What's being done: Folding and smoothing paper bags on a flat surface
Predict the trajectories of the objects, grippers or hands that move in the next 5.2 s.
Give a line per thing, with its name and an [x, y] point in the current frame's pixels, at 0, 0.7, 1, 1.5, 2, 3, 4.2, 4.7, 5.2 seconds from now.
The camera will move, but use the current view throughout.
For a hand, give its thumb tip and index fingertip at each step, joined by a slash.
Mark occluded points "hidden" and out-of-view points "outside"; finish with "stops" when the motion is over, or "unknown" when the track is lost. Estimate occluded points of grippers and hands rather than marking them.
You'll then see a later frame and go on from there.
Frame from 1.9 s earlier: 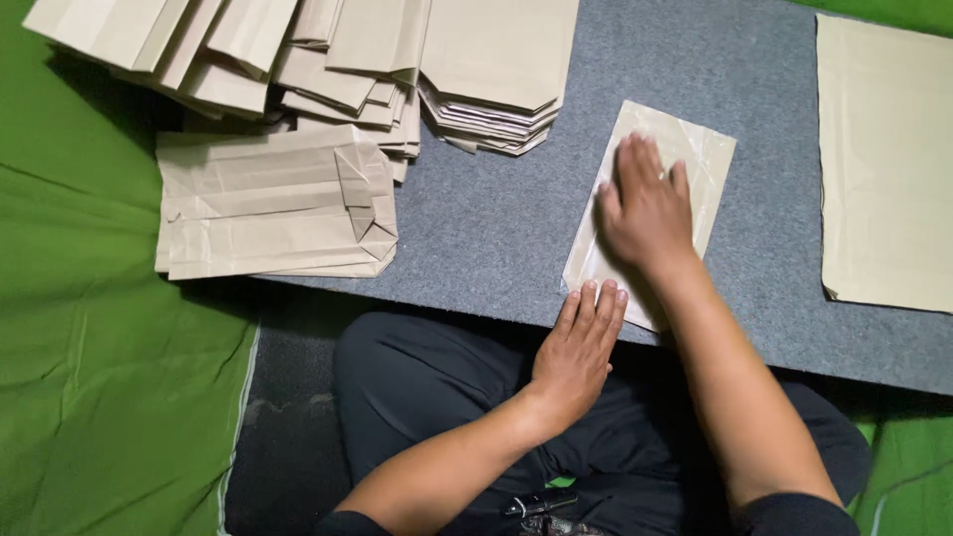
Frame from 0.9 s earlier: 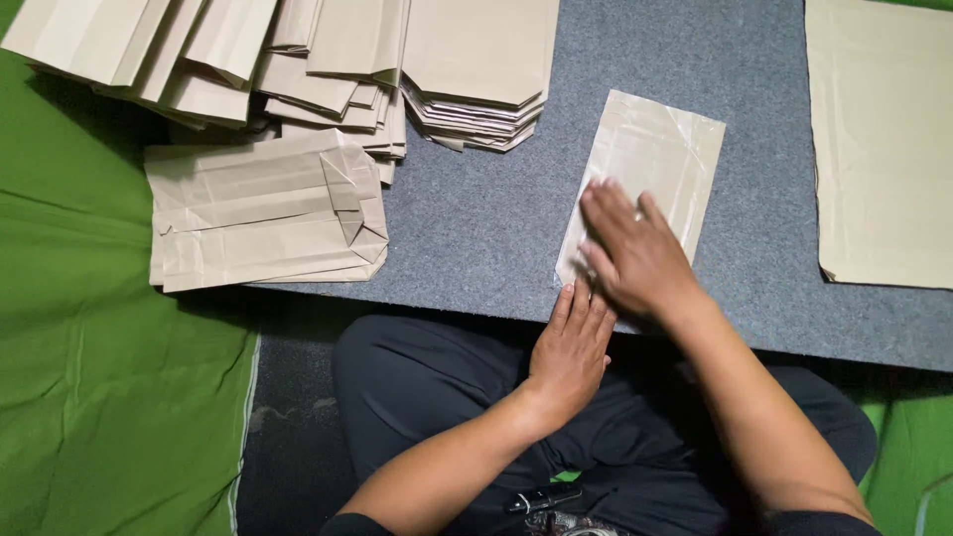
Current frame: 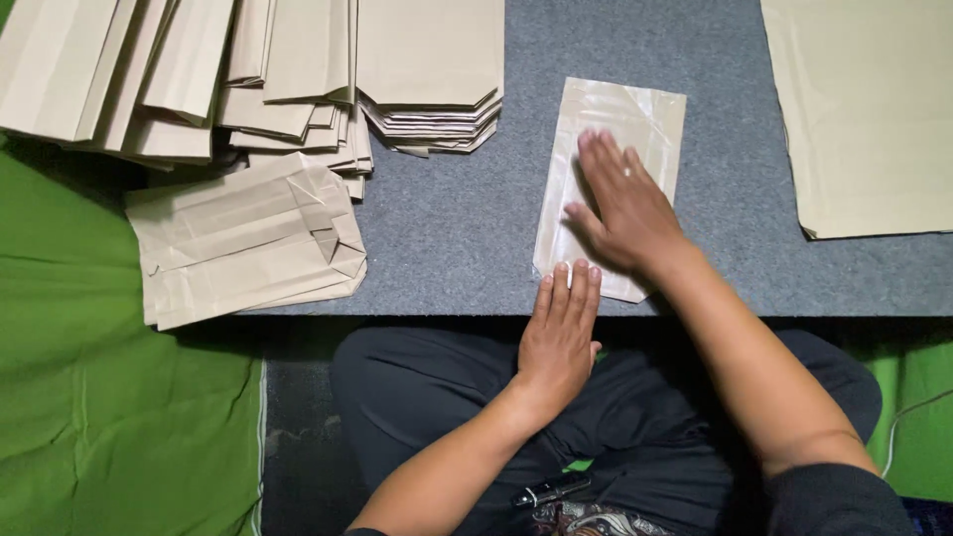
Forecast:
glossy brown paper bag: [610, 189] [610, 189] [610, 189] [610, 189] [625, 227] [512, 193] [643, 231] stops
left hand: [598, 351]/[595, 275] [592, 341]/[606, 278] [588, 343]/[604, 278] [592, 339]/[595, 279] [587, 324]/[597, 305] [446, 258]/[436, 243] [595, 291]/[564, 221] [615, 289]/[564, 218] [597, 292]/[564, 217]
right hand: [560, 213]/[576, 148] [598, 161]/[623, 94] [575, 233]/[586, 166] [587, 246]/[603, 182] [765, 205]/[803, 167] [799, 209]/[809, 173] [559, 292]/[569, 223] [604, 234]/[630, 176] [568, 277]/[579, 208]

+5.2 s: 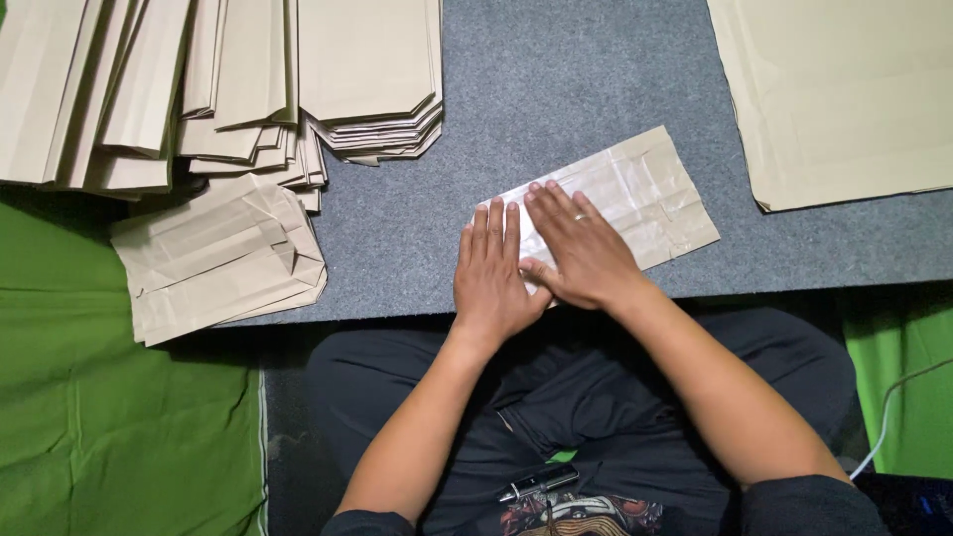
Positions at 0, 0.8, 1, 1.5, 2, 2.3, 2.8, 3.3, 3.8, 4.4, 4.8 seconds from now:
left hand: [548, 282]/[511, 210] [589, 274]/[546, 194] [575, 263]/[522, 197] [584, 264]/[519, 197] [552, 303]/[504, 232] [544, 309]/[506, 238] stops
right hand: [515, 269]/[524, 199] [566, 226]/[580, 169] [564, 226]/[580, 170] [564, 225]/[581, 169] [582, 215]/[583, 167] [594, 215]/[597, 163] [622, 198]/[656, 132] [603, 214]/[660, 133] [590, 211]/[643, 134] [586, 209]/[656, 126] [567, 224]/[647, 135]

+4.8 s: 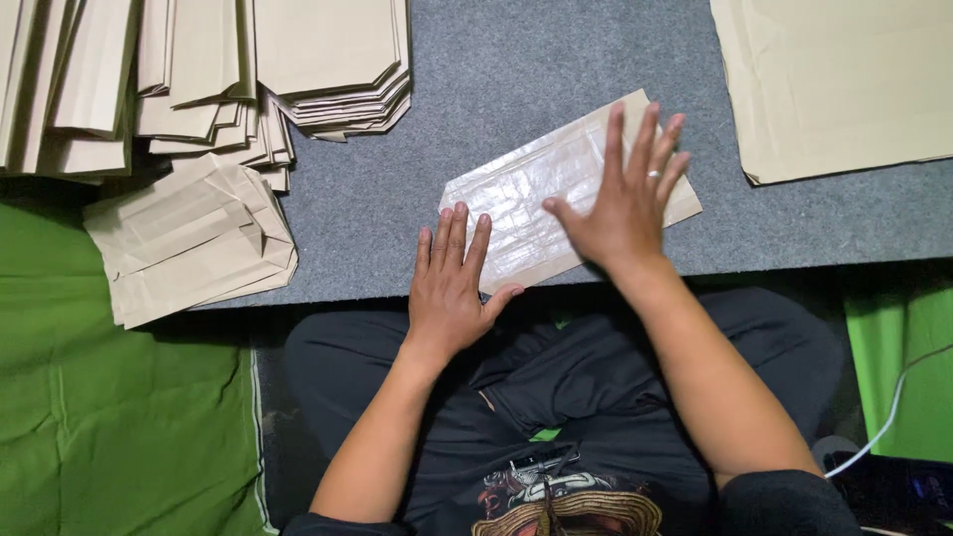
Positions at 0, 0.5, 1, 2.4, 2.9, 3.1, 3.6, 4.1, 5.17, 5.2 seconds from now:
glossy brown paper bag: [567, 195] [567, 195] [567, 195] [552, 178] [546, 178] [546, 180] [564, 226] [568, 193] [578, 208] [579, 211]
left hand: [520, 288]/[485, 217] [522, 291]/[486, 218] [522, 286]/[482, 215] [523, 303]/[488, 227] [517, 303]/[485, 238] [503, 296]/[502, 269] [413, 283]/[421, 275] [450, 182]/[446, 170] [469, 215]/[466, 210] [469, 216]/[468, 209]
right hand: [543, 201]/[626, 104] [547, 205]/[619, 108] [531, 263]/[538, 194] [550, 281]/[530, 229] [586, 264]/[566, 207] [588, 262]/[567, 211] [805, 159]/[756, 114] [675, 181]/[684, 158] stops

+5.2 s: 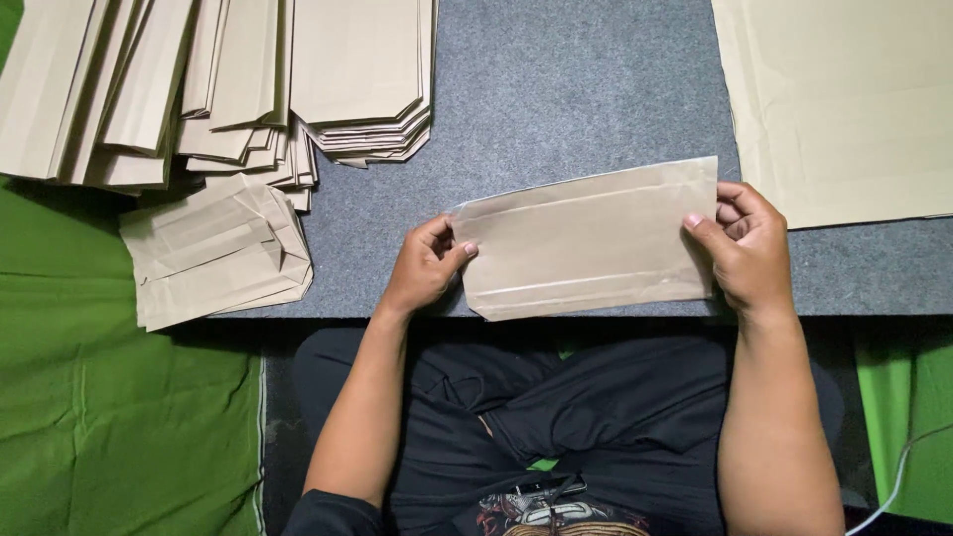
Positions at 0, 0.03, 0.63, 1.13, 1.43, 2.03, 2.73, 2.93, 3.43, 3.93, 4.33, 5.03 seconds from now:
glossy brown paper bag: [584, 241] [585, 244] [580, 263] [578, 271] [575, 267] [575, 284] [574, 258] [574, 251] [582, 240] [567, 217] [580, 217] [584, 211]
left hand: [477, 244]/[474, 239] [476, 245]/[476, 238] [462, 242]/[466, 243] [459, 239]/[468, 233] [462, 243]/[471, 233] [472, 247]/[483, 237] [470, 246]/[474, 247] [464, 241]/[467, 249] [468, 245]/[476, 244] [450, 233]/[460, 225] [465, 241]/[469, 225] [460, 243]/[467, 240]
right hand: [686, 219]/[696, 197] [683, 220]/[694, 200] [681, 226]/[693, 215] [675, 225]/[677, 223] [673, 225]/[676, 222] [674, 216]/[671, 210] [672, 223]/[674, 200] [668, 223]/[672, 209] [678, 214]/[684, 201] [653, 227]/[664, 212] [673, 220]/[681, 201] [672, 216]/[682, 198]

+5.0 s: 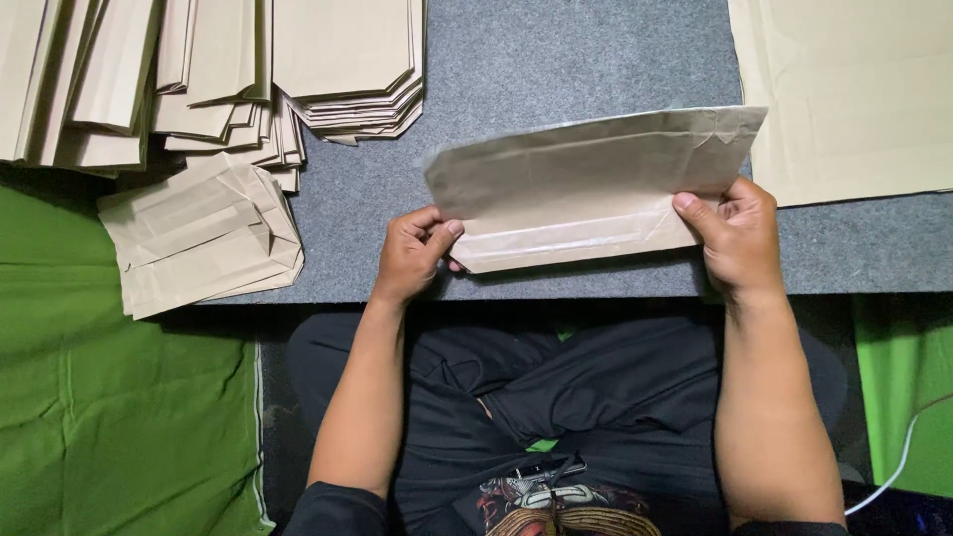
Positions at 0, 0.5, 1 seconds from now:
glossy brown paper bag: [585, 191] [586, 186] [569, 173]
right hand: [677, 194]/[687, 176] [676, 194]/[684, 177] [660, 210]/[667, 193]

